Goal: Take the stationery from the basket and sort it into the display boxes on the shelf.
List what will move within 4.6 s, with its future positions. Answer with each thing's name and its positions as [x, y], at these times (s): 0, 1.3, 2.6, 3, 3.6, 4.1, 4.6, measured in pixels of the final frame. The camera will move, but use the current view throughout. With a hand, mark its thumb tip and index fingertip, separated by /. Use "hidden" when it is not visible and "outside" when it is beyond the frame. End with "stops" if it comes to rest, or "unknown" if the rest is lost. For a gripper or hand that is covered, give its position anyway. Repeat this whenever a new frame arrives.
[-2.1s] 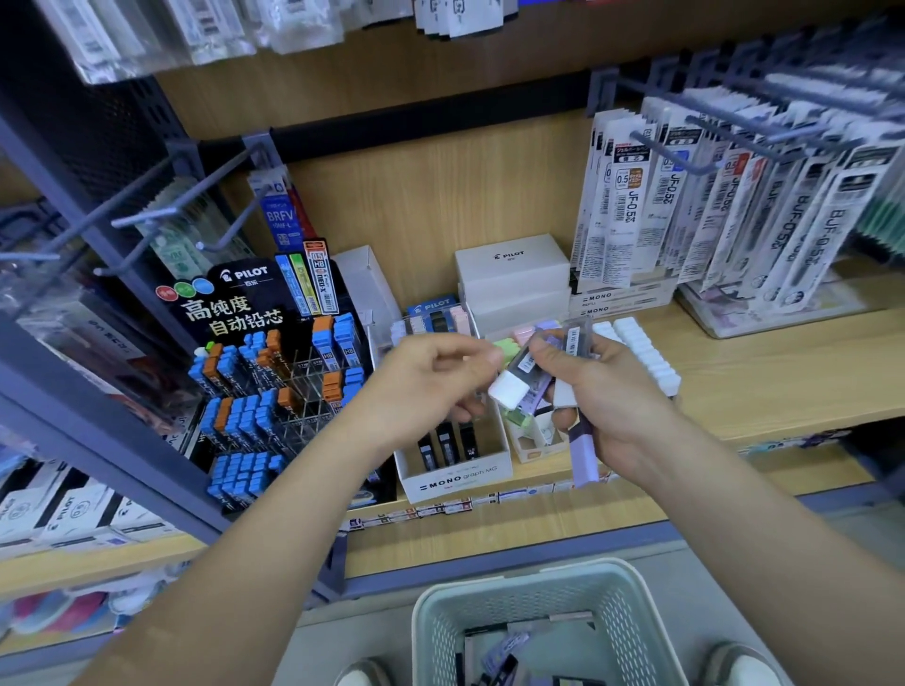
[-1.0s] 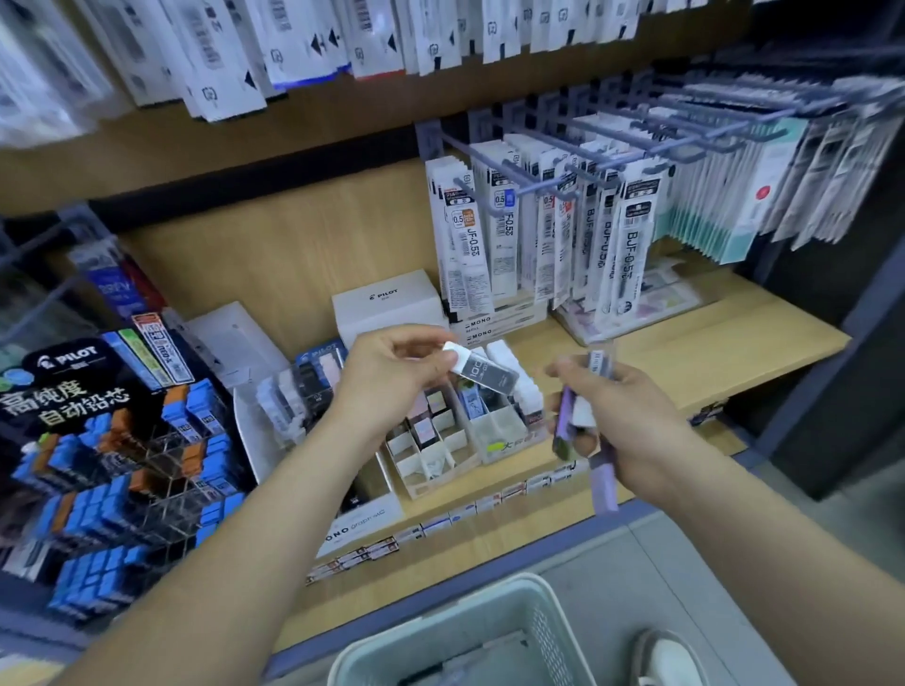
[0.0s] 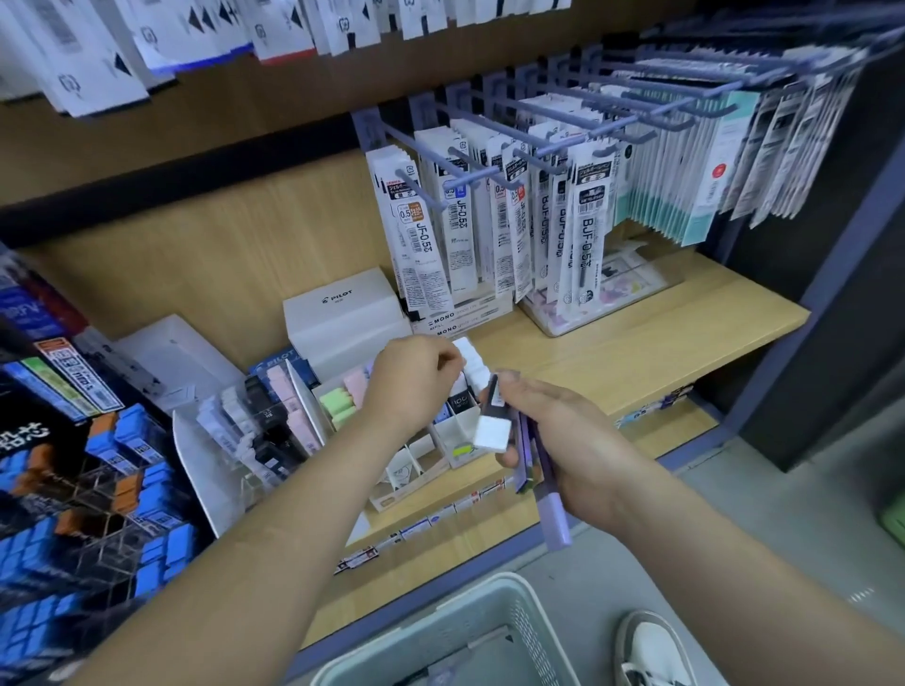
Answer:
white-capped dark lead case: [495, 420] [438, 373] hidden hidden hidden hidden hidden
lavender-capped lead case: [550, 506] [593, 431] [576, 457] [490, 429] [385, 418] [401, 440] [332, 418]
purple lead case with green cap: [523, 453] [558, 377] [493, 376] [453, 363] [432, 346] [421, 407] [395, 386]
left hand: [454, 358]/[459, 367] [434, 380]/[450, 357] [465, 357]/[456, 377] [507, 440]/[501, 450] [372, 429]/[395, 436] [370, 431]/[383, 439] [287, 404]/[302, 384]
right hand: [496, 375]/[475, 399] [555, 356]/[537, 337] [507, 365]/[515, 355] [470, 350]/[483, 342] [457, 353]/[458, 348] [442, 402]/[423, 398] [357, 417]/[378, 430]

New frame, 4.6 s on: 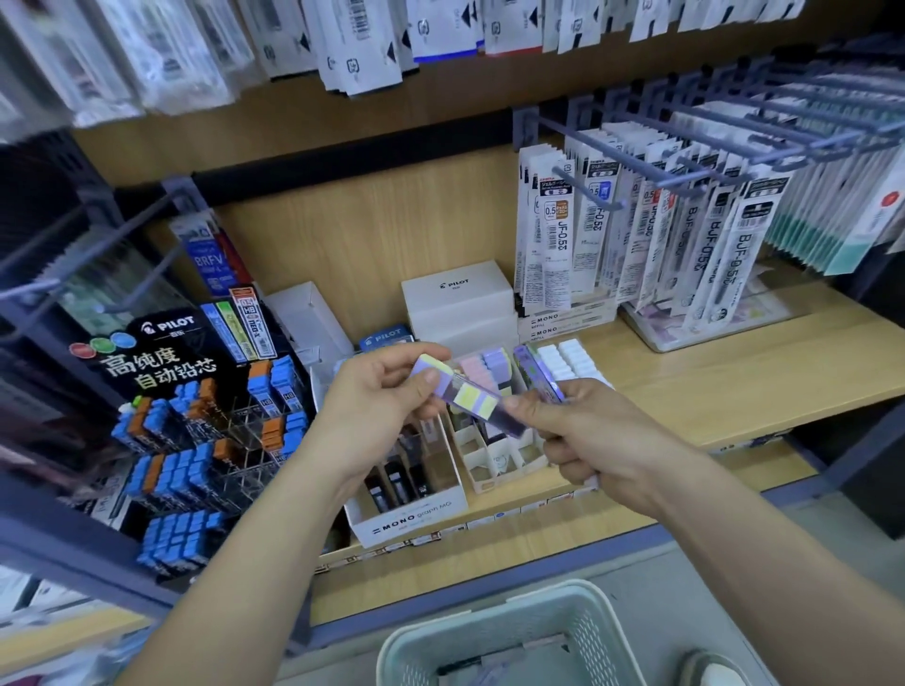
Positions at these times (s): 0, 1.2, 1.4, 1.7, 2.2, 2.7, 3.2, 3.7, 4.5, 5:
lavender-capped lead case: [467, 395] [505, 368] [507, 373] [505, 375] [509, 377] [508, 384] [507, 383] [515, 397] hidden hidden
purple lead case with green cap: [539, 373] [595, 339] [596, 336] [593, 334] [593, 333] [585, 341] [569, 345] [510, 363] [545, 401] hidden
slim pale gray lead case: hidden hidden hidden hidden hidden hidden hidden [632, 373] [635, 349] [576, 353]
left hand: [433, 375]/[450, 358] [518, 349]/[511, 342] [523, 350]/[509, 352] [514, 343]/[511, 347] [503, 356]/[522, 348] [506, 365]/[515, 354] [501, 347]/[508, 340] [488, 331]/[492, 323] [549, 378]/[548, 373] [552, 338]/[563, 355]
right hand: [500, 397]/[515, 413] [574, 333]/[569, 351] [574, 327]/[570, 347] [573, 324]/[566, 346] [572, 323]/[566, 343] [574, 331]/[552, 348] [561, 342]/[545, 350] [598, 342]/[601, 332] [618, 332]/[606, 322] [593, 334]/[584, 332]

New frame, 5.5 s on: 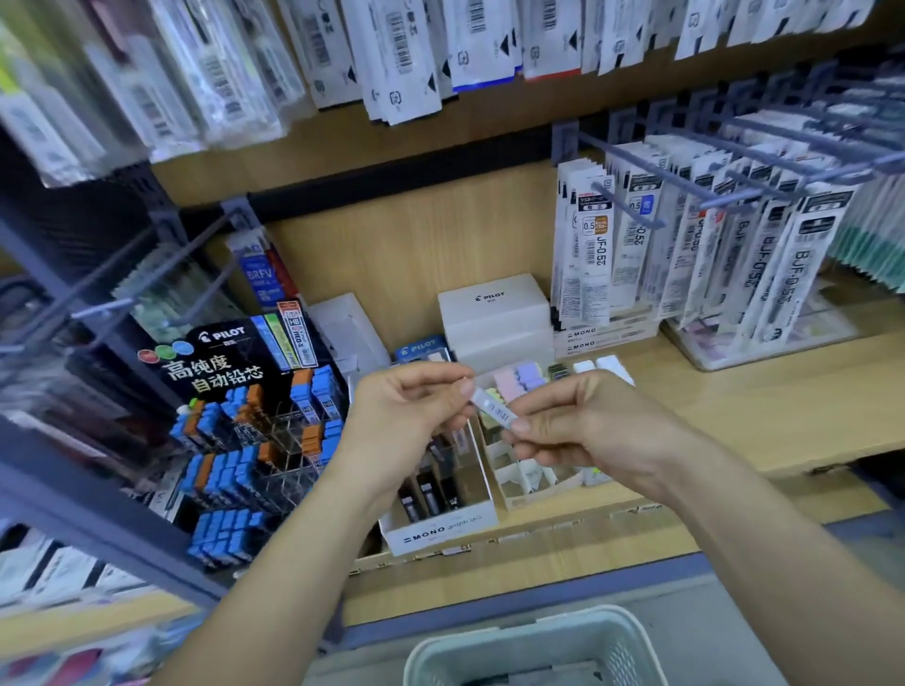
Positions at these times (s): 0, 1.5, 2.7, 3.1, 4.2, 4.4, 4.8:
slim pale gray lead case: [495, 409] [363, 440] [380, 441] [381, 449] [375, 439] stops
left hand: [473, 387]/[473, 375] [347, 423]/[352, 414] [382, 405]/[386, 402] [372, 416]/[376, 414] [447, 640]/[464, 640] outside outside
right hand: [511, 430]/[502, 424] [449, 416]/[432, 413] [460, 430]/[438, 432] [458, 431]/[438, 434] [570, 614]/[560, 628] outside outside

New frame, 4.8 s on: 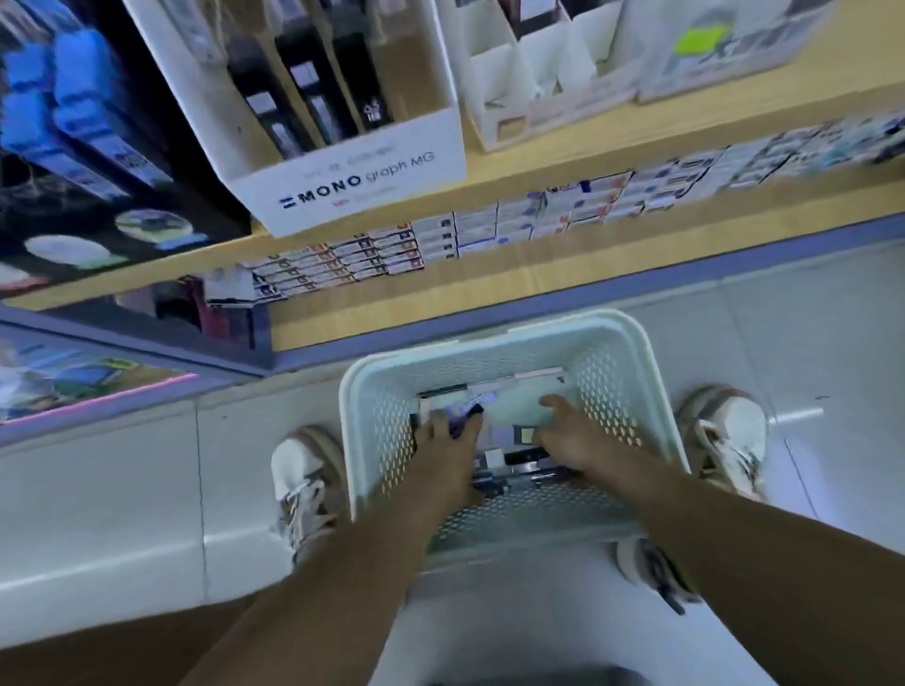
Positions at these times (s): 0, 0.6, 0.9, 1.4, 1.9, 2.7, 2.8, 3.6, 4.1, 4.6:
blue lead case with green cap: hidden hidden hidden [464, 451] [485, 434] hidden hidden hidden hidden outside
bunch of pastel-capped lead cases: [520, 436] [520, 436] [518, 433] [515, 430] [523, 404] hidden hidden hidden hidden hidden
left hand: [479, 496]/[475, 410] [472, 459]/[455, 382] [450, 445]/[448, 407] [465, 423]/[461, 429] [475, 398]/[487, 396] unknown
right hand: [537, 434]/[541, 404] [521, 458]/[508, 395] [512, 452]/[503, 408] [525, 436]/[535, 408] [459, 394]/[473, 393] unknown

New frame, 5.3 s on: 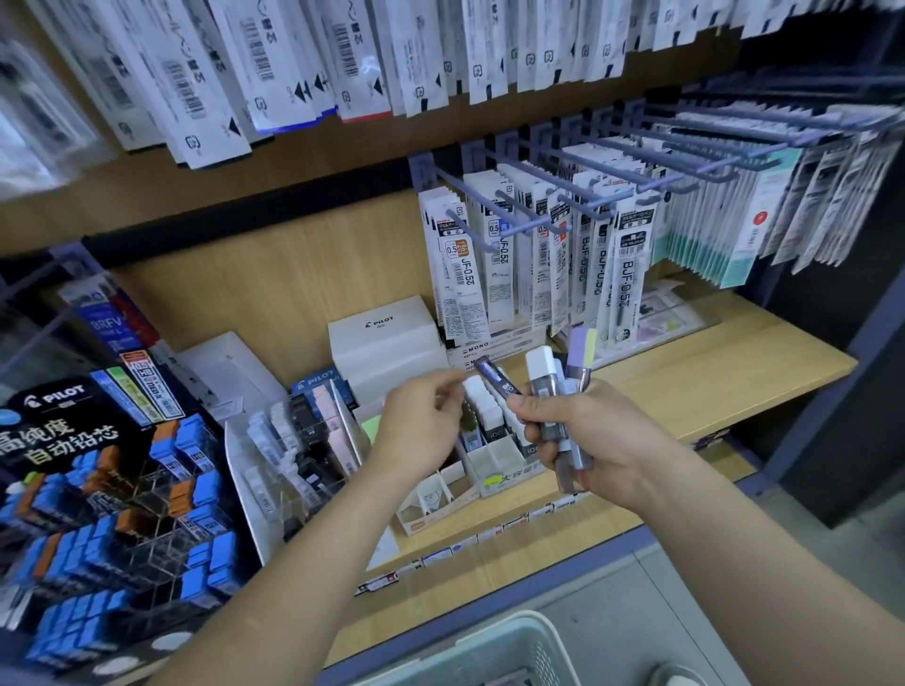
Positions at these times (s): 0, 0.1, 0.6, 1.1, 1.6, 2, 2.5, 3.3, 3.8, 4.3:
slim black lead case: [498, 379] [487, 386] [462, 426] [264, 417] [254, 482] [277, 476] [355, 500] [364, 511] [360, 520] [334, 524]
slim black lead case: hidden hidden hidden hidden hidden hidden [374, 449] [377, 455] [369, 470] [343, 488]
white-capped dark lead case: [544, 385] [536, 389] [500, 392] [445, 397] [383, 420] [389, 419] [403, 425] [407, 431] [404, 438] [386, 452]
bunch of pastel-capped lead cases: [574, 399] [567, 400] [531, 404] [471, 409] [408, 429] [415, 426] [433, 425] [438, 430] [436, 433] [420, 446]
left hand: [452, 392]/[466, 374] [453, 374]/[470, 366] [460, 438]/[458, 417] [274, 400]/[257, 377] [251, 467]/[238, 457] [268, 458]/[253, 453] [354, 482]/[351, 471] [360, 477]/[365, 472] [347, 469]/[358, 472] [334, 454]/[330, 437]
right hand: [501, 406]/[515, 403] [495, 412]/[510, 405] [458, 410]/[472, 408] [409, 408]/[415, 409] [351, 432]/[347, 432] [354, 430]/[362, 434] [366, 438]/[374, 435] [372, 448]/[386, 440] [370, 461]/[382, 447] [333, 463]/[365, 454]

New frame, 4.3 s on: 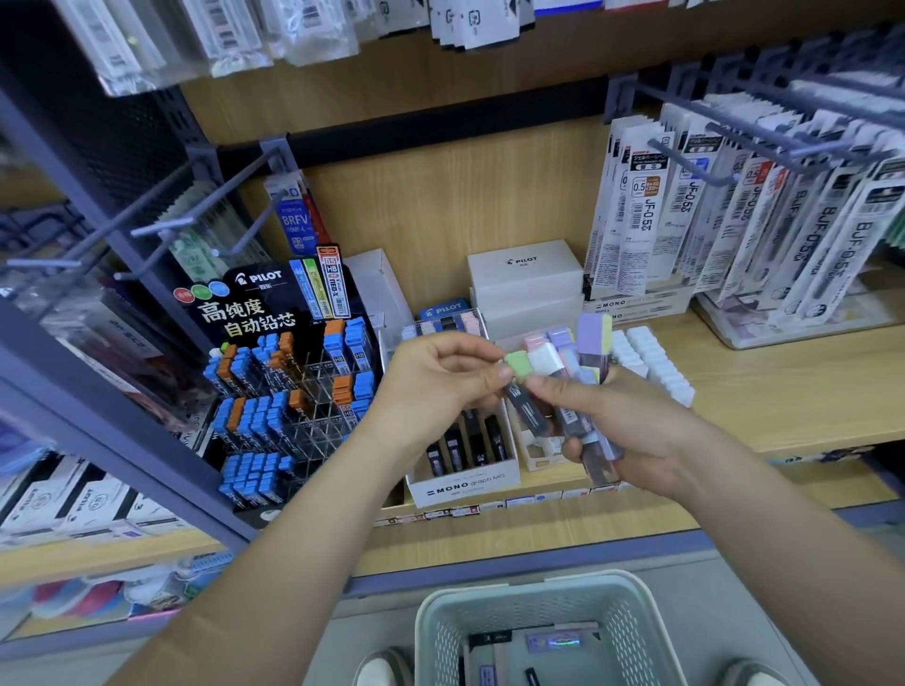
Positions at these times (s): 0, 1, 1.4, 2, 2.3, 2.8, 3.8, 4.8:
slim black lead case: [525, 405] [495, 446] [500, 440] hidden hidden hidden hidden hidden
white-capped dark lead case: [556, 382] [573, 381] [546, 388] [542, 390] [549, 373] [648, 382] [644, 380] hidden
slim pale blue lead case: hidden [617, 412] [619, 424] [644, 429] [642, 421] [820, 389] [755, 372] [546, 353]
bunch of pastel-capped lead cases: [594, 382] [624, 375] [614, 370] [623, 374] [640, 366] [824, 370] [815, 368] [695, 367]
left hand: [508, 373]/[503, 357] [500, 415]/[501, 419] [504, 353]/[524, 348] [518, 389]/[541, 364] [527, 354]/[532, 339] [642, 356]/[659, 340] [654, 369]/[652, 356] [524, 339]/[515, 328]
right hand: [513, 380]/[523, 381] [563, 375]/[562, 371] [539, 395]/[560, 379] [554, 390]/[552, 396] [571, 350]/[567, 382] [771, 332]/[770, 351] [738, 350]/[721, 349] [631, 361]/[624, 362]

